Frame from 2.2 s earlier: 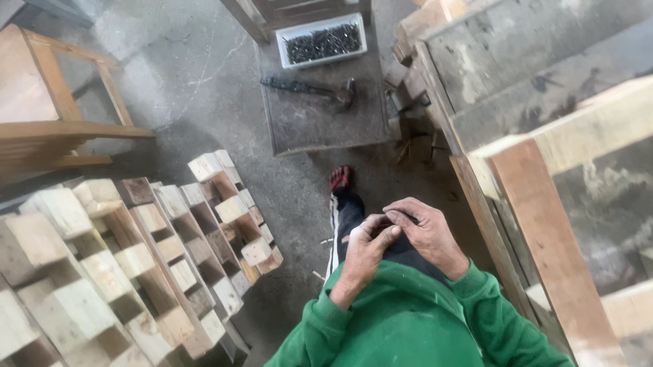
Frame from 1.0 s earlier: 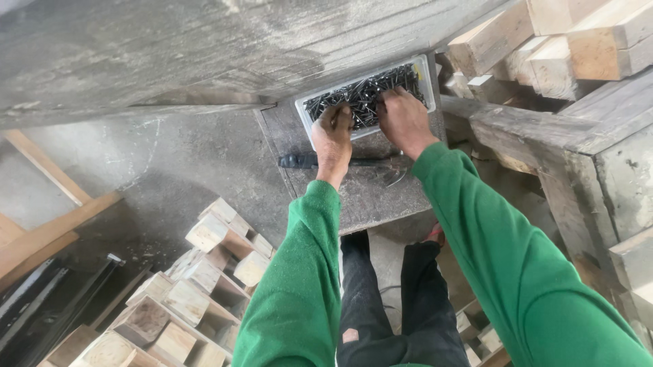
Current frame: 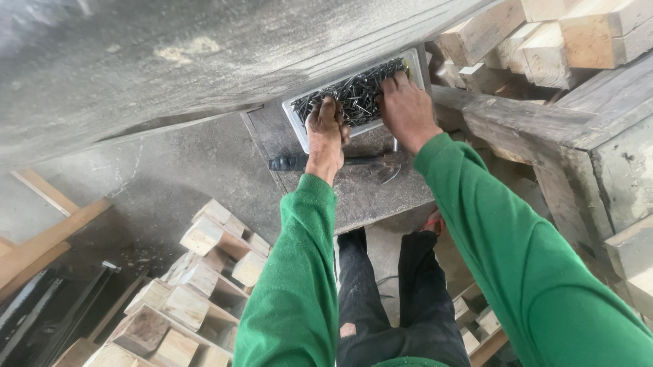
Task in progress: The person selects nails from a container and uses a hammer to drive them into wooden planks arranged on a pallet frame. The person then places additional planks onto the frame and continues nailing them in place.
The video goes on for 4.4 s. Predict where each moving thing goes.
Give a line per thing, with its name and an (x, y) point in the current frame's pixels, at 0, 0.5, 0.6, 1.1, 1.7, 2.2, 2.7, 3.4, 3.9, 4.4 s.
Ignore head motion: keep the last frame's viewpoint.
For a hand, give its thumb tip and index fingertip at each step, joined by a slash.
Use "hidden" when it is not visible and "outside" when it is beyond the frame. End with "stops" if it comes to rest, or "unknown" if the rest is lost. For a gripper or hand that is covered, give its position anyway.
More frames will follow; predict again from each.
left hand: (330, 95)/(339, 108) (328, 89)/(342, 98) (327, 93)/(346, 96) (304, 97)/(334, 110) (310, 103)/(336, 111) (309, 100)/(332, 110) (311, 96)/(329, 107) (321, 85)/(341, 95) (298, 97)/(324, 110) (302, 97)/(332, 103)
right hand: (383, 100)/(389, 91) (379, 105)/(376, 104) (365, 109)/(361, 106) (387, 102)/(382, 86) (374, 82)/(375, 84) (374, 102)/(371, 92) (368, 90)/(371, 82) (356, 115)/(354, 103) (391, 94)/(387, 95) (355, 122)/(355, 120)

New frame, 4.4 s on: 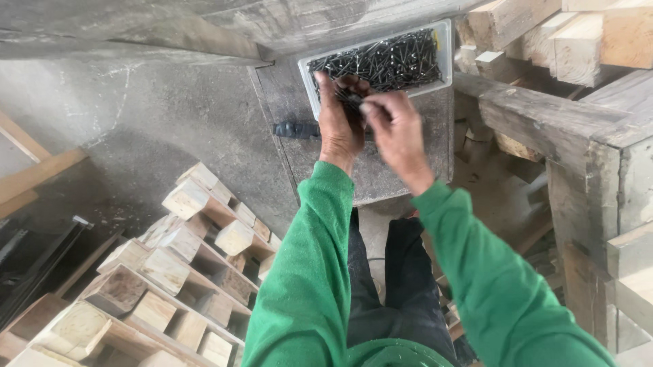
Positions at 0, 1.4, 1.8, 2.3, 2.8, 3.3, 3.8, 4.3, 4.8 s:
claw hammer with black grip: (314, 131) (314, 131) (314, 131) (314, 131) (314, 131) (362, 165) (429, 252) outside outside
handful of dark nails: (350, 103) (346, 110) (339, 119) (347, 125) (365, 134) (390, 207) (542, 312) outside outside
left hand: (316, 79)/(347, 87) (348, 92)/(347, 92) (326, 93)/(339, 104) (336, 97)/(348, 104) (363, 112)/(367, 117) (396, 199)/(400, 201) (551, 296)/(547, 293) outside outside
right hand: (369, 109)/(369, 107) (361, 88)/(360, 86) (358, 94)/(369, 100) (380, 105)/(381, 105) (388, 113)/(377, 118) (383, 158)/(365, 171) (420, 273)/(423, 272) outside outside

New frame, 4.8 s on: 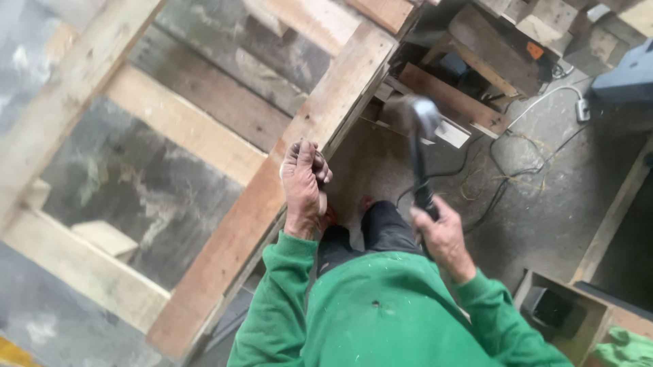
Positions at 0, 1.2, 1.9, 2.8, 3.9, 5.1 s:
claw hammer with black grip: (419, 168) (424, 137) (435, 104) (620, 46) (647, 18) outside
handful of dark nails: (315, 170) (362, 83) (376, 96) (352, 94) (350, 87) (190, 344)
left hand: (306, 141)/(312, 146) (372, 77)/(368, 79) (391, 88)/(389, 84) (354, 84)/(355, 86) (351, 78)/(352, 79) (179, 328)/(183, 323)
right hand: (412, 209)/(412, 207) (433, 182)/(434, 187) (434, 165)/(435, 176) (540, 102)/(516, 99) (604, 84)/(550, 87) (315, 236)/(314, 230)

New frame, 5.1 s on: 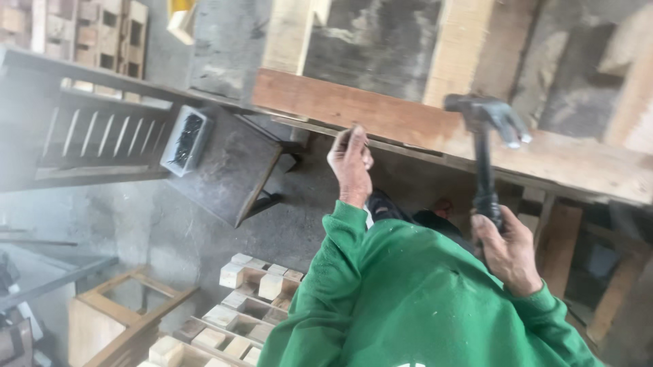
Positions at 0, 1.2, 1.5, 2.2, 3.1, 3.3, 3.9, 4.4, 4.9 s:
claw hammer with black grip: (484, 171) (340, 117) (329, 121) (282, 88) (308, 81) (327, 81) (350, 163) (314, 145) (327, 169)
handful of dark nails: (348, 143) (225, 89) (240, 87) (240, 85) (223, 89) (227, 81) hidden hidden hidden
left hand: (360, 130)/(362, 131) (232, 73)/(230, 67) (246, 77)/(245, 75) (242, 73)/(238, 71) (230, 71)/(231, 71) (238, 72)/(237, 68) (252, 78)/(250, 79) (248, 77)/(247, 76) (255, 79)/(255, 82)
right hand: (477, 219)/(476, 215) (347, 151)/(362, 157) (337, 151)/(353, 152) (292, 122)/(306, 121) (313, 110)/(326, 120) (330, 111)/(339, 125) (353, 179)/(348, 190) (317, 153)/(308, 164) (326, 198)/(336, 206)

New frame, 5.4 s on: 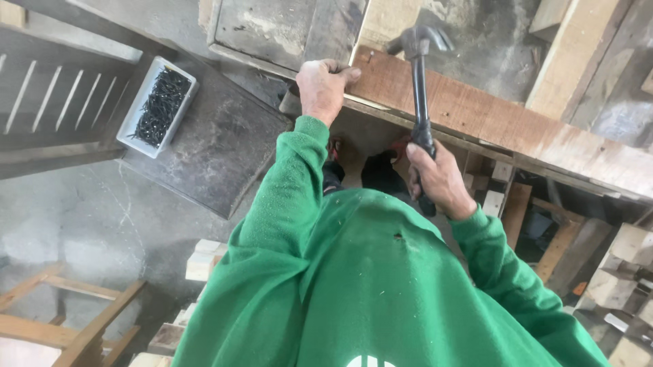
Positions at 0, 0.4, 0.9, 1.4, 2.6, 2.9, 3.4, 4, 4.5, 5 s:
claw hammer with black grip: (421, 112) (420, 110) (424, 107) (425, 143) (431, 151) (449, 153) (438, 157) (442, 147) (434, 118) (544, 145)
left hand: (357, 69)/(351, 68) (359, 70)/(349, 70) (358, 70)/(351, 73) (361, 79)/(356, 78) (317, 49)/(318, 61) (321, 49)/(323, 62) (322, 40)/(323, 50) (321, 49)/(314, 57) (312, 54)/(314, 58) (310, 49)/(310, 51)
right hand: (410, 144)/(414, 151) (414, 143)/(416, 152) (413, 143)/(416, 151) (409, 177)/(412, 184) (428, 187)/(435, 188) (449, 194)/(458, 188) (478, 177)/(476, 154) (448, 188)/(450, 183) (446, 152)/(450, 162) (456, 151)/(453, 149)

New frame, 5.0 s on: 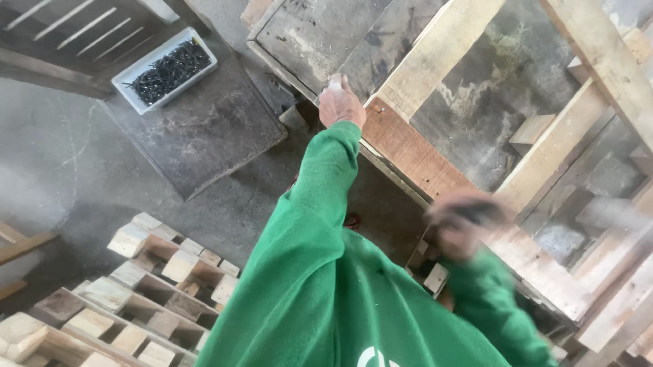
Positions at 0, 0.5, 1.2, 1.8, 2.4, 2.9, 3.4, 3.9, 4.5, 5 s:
claw hammer with black grip: (490, 212) (595, 236) (418, 227) outside outside (622, 366) outside outside outside outside
handful of dark nails: hidden hidden (354, 78) (496, 312) hidden hidden hidden hidden (482, 293) (554, 288)
left hand: (343, 74)/(341, 76) (344, 83)/(336, 83) (364, 75)/(361, 68) (523, 304)/(511, 309) (482, 298)/(474, 285) (512, 291)/(500, 272) (484, 286)/(476, 269) (477, 282)/(471, 267) (493, 298)/(481, 300) (569, 296)/(561, 285)
right hand: (426, 195)/(423, 195) (506, 221)/(484, 207) (408, 258)/(400, 265) outside outside outside outside outside outside outside

